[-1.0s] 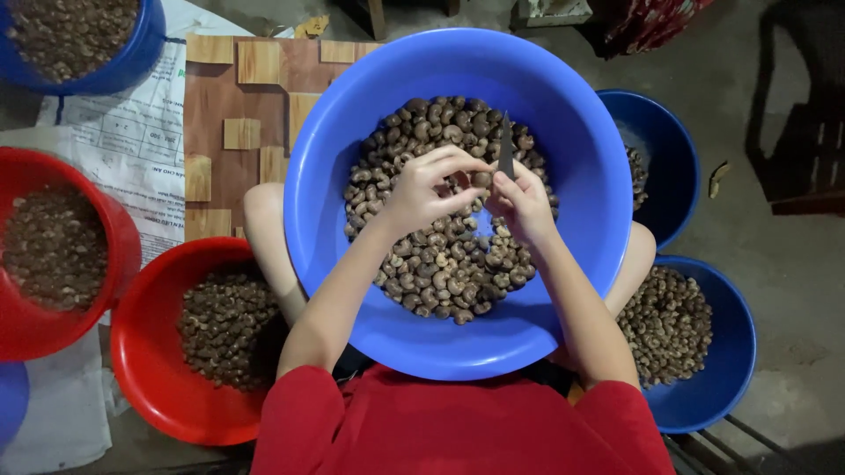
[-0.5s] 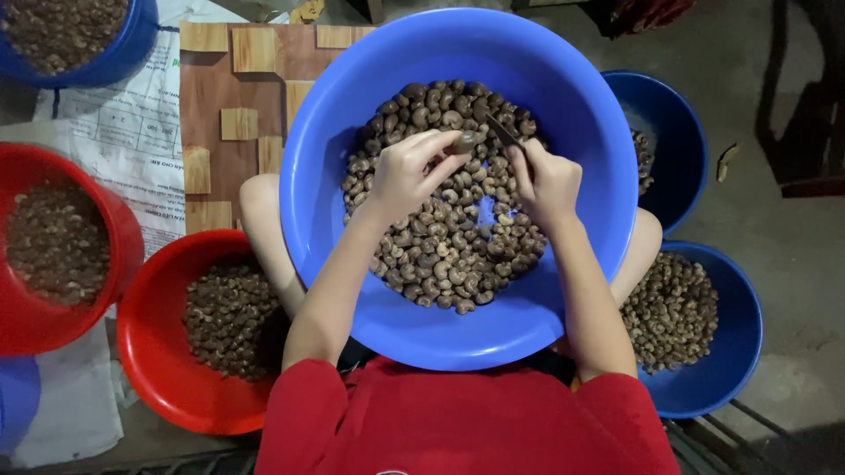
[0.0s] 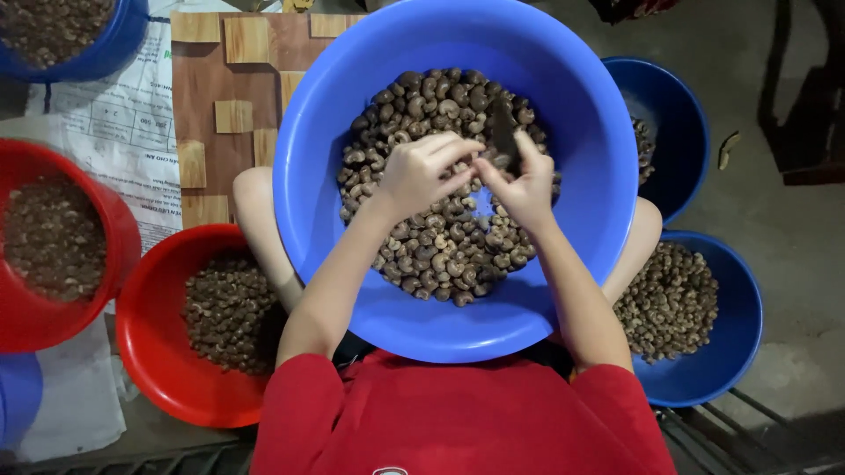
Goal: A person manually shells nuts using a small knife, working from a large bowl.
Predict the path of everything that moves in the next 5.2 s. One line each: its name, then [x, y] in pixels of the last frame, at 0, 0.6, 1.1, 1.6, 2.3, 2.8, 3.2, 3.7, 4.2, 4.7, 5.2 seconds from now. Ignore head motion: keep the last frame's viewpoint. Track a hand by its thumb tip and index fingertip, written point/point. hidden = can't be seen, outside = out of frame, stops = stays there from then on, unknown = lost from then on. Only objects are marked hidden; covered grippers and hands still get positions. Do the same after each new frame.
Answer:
small dark knife: [502, 129] [681, 100] [651, 96] [508, 118] [511, 150] [509, 119] [519, 125] [509, 131] stops
brown cashew nut: hidden hidden hidden [466, 112] [456, 134] [493, 158] [494, 155] [472, 143] [467, 141] [489, 166] [485, 148]
left hand: [474, 165]/[477, 146] [456, 171]/[445, 158] [472, 113]/[472, 106] [471, 120]/[471, 102] [453, 138]/[452, 123] [487, 164]/[496, 146] [486, 165]/[488, 143] [468, 157]/[471, 145] [466, 154]/[469, 142] [482, 177]/[489, 156] [485, 162]/[487, 143]
right hand: [474, 157]/[488, 148] [649, 93]/[676, 101] [635, 102]/[643, 108] [521, 141]/[523, 136] [515, 148]/[517, 146] [506, 141]/[502, 158] [505, 149]/[508, 154] [518, 145]/[524, 149] [529, 150]/[528, 148] [491, 162]/[499, 164] [499, 161]/[497, 153]

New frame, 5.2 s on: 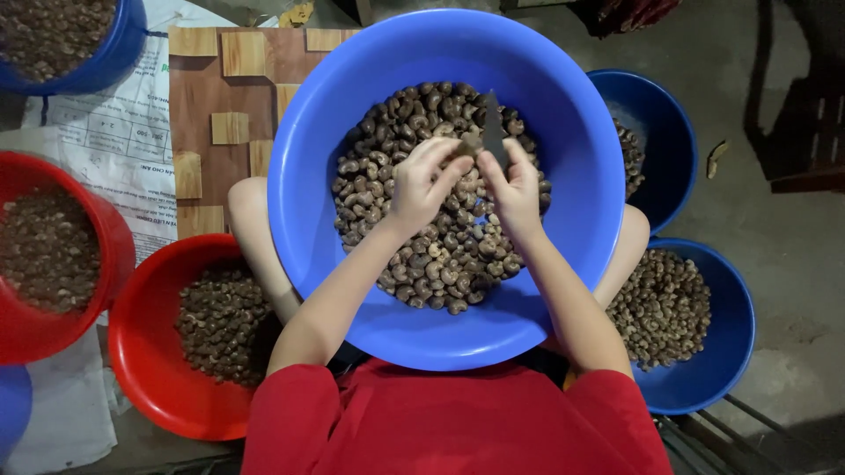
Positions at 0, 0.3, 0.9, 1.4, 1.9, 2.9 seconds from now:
small dark knife: [492, 132] [499, 120] [507, 128] [672, 106] [480, 122] [472, 136]
brown cashew nut: [469, 144] [451, 133] [475, 150] hidden hidden hidden
left hand: [469, 158]/[471, 140] [451, 144]/[444, 131] [472, 158]/[465, 142] [456, 181]/[465, 168] [442, 128]/[448, 111] [443, 133]/[439, 121]
right hand: [483, 157]/[481, 150] [503, 134]/[506, 131] [484, 142]/[493, 137] [635, 96]/[674, 94] [490, 140]/[491, 136] [490, 154]/[488, 147]

